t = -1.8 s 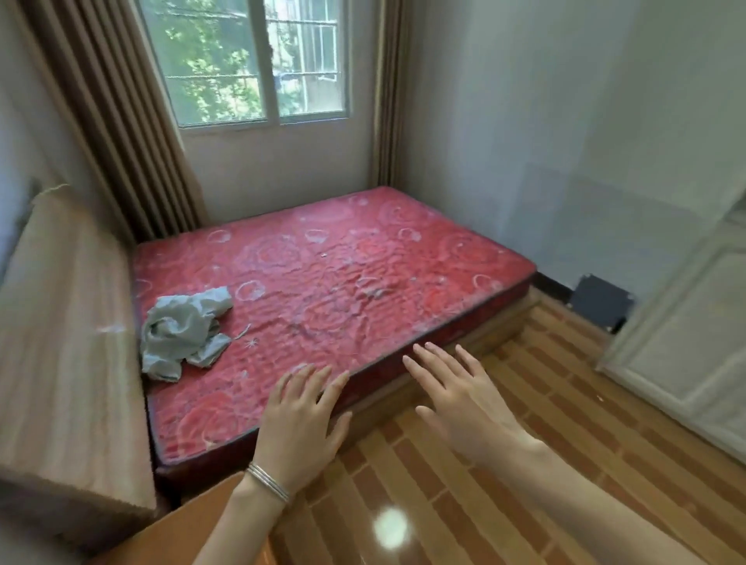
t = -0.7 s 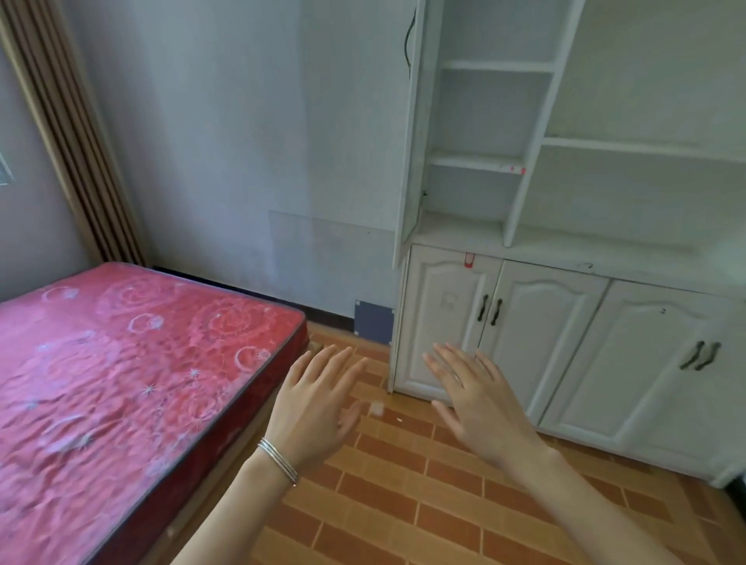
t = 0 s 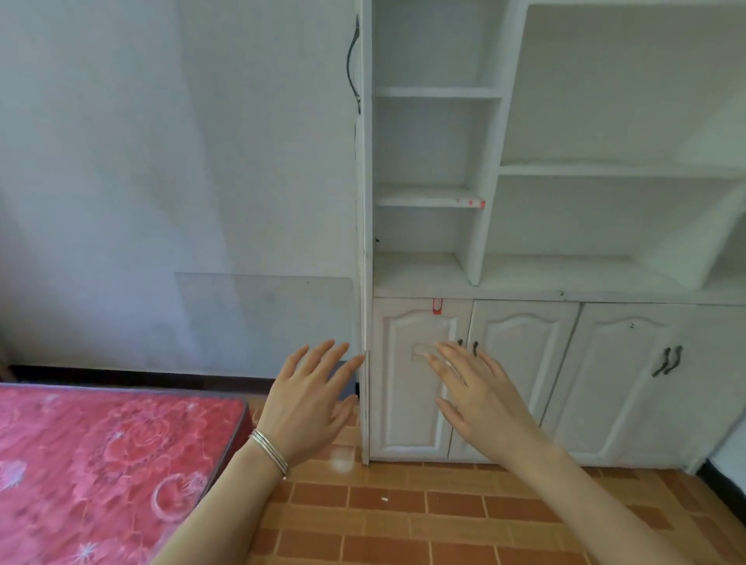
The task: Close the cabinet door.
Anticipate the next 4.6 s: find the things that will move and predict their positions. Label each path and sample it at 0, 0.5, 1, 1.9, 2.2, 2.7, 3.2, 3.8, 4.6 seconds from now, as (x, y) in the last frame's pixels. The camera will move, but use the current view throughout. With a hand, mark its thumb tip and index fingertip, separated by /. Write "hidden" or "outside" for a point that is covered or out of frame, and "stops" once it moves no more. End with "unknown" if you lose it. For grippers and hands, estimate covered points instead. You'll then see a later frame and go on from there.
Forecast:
white glass cabinet door with stickers: (364, 140) (364, 140) (365, 145) (412, 175) (437, 176) (447, 169) (441, 178) (449, 175) hidden
left hand: (354, 396)/(355, 362) (362, 298)/(367, 280) (382, 273)/(395, 265) (464, 271)/(456, 269) (494, 257)/(494, 258) (499, 227)/(503, 225) (495, 219)/(495, 219) (496, 222)/(496, 222) (659, 271)/(664, 270)
right hand: (440, 403)/(431, 356) (427, 306)/(424, 274) (441, 288)/(441, 260) (502, 301)/(511, 284) (531, 294)/(535, 273) (541, 265)/(543, 254) (523, 251)/(522, 240) (527, 247)/(527, 230) (704, 304)/(716, 281)

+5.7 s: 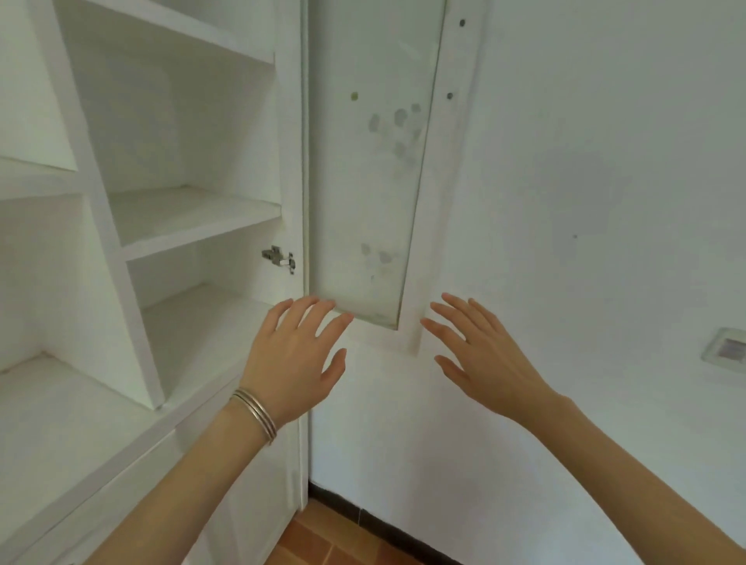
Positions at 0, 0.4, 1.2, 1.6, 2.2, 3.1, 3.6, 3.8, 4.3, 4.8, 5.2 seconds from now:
white glass cabinet door with stickers: (373, 163) (373, 163) (383, 161) (381, 172) (304, 157) (248, 147) (214, 155) (217, 160) (211, 159) (205, 160) (207, 164)
left hand: (338, 347)/(337, 322) (337, 300)/(329, 283) (354, 275)/(341, 264) (321, 275)/(305, 264) (157, 269)/(143, 249) outside outside outside outside (9, 234)/outside (9, 233)/outside
right hand: (439, 355)/(428, 317) (425, 279)/(416, 258) (420, 241)/(401, 238) (410, 250)/(387, 253) (275, 282)/(272, 286) (157, 276)/(151, 278) (108, 266)/(99, 268) (107, 264)/(107, 267) (103, 266)/(104, 267) (100, 270)/(97, 267) (98, 269)/(96, 266)

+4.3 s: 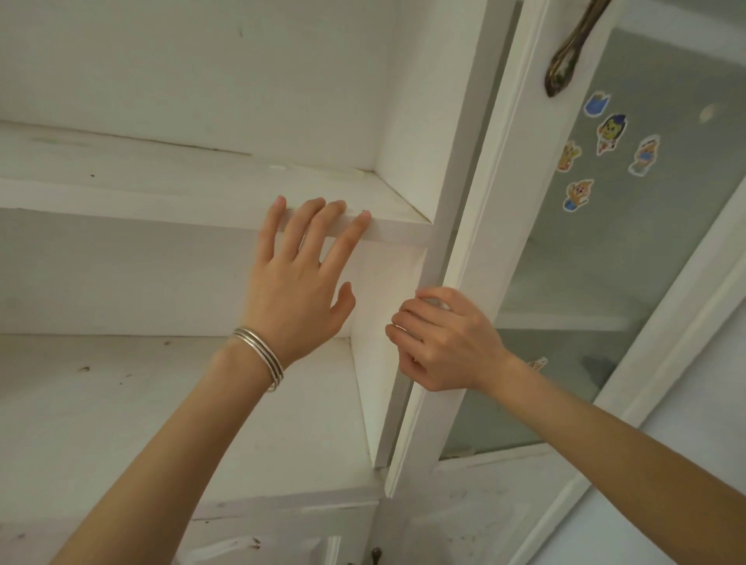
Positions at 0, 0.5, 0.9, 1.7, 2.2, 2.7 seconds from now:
white glass cabinet door with stickers: (594, 233) (579, 234) (577, 240) (551, 245) (549, 244) (587, 247)
left hand: (341, 273)/(352, 208) (348, 274)/(352, 210) (349, 272)/(353, 210) (347, 267)/(351, 207) (347, 271)/(351, 209) (336, 289)/(352, 214)
right hand: (403, 328)/(405, 327) (398, 331)/(399, 323) (398, 329)/(399, 321) (393, 313)/(396, 306) (397, 309)/(406, 308) (401, 323)/(397, 314)

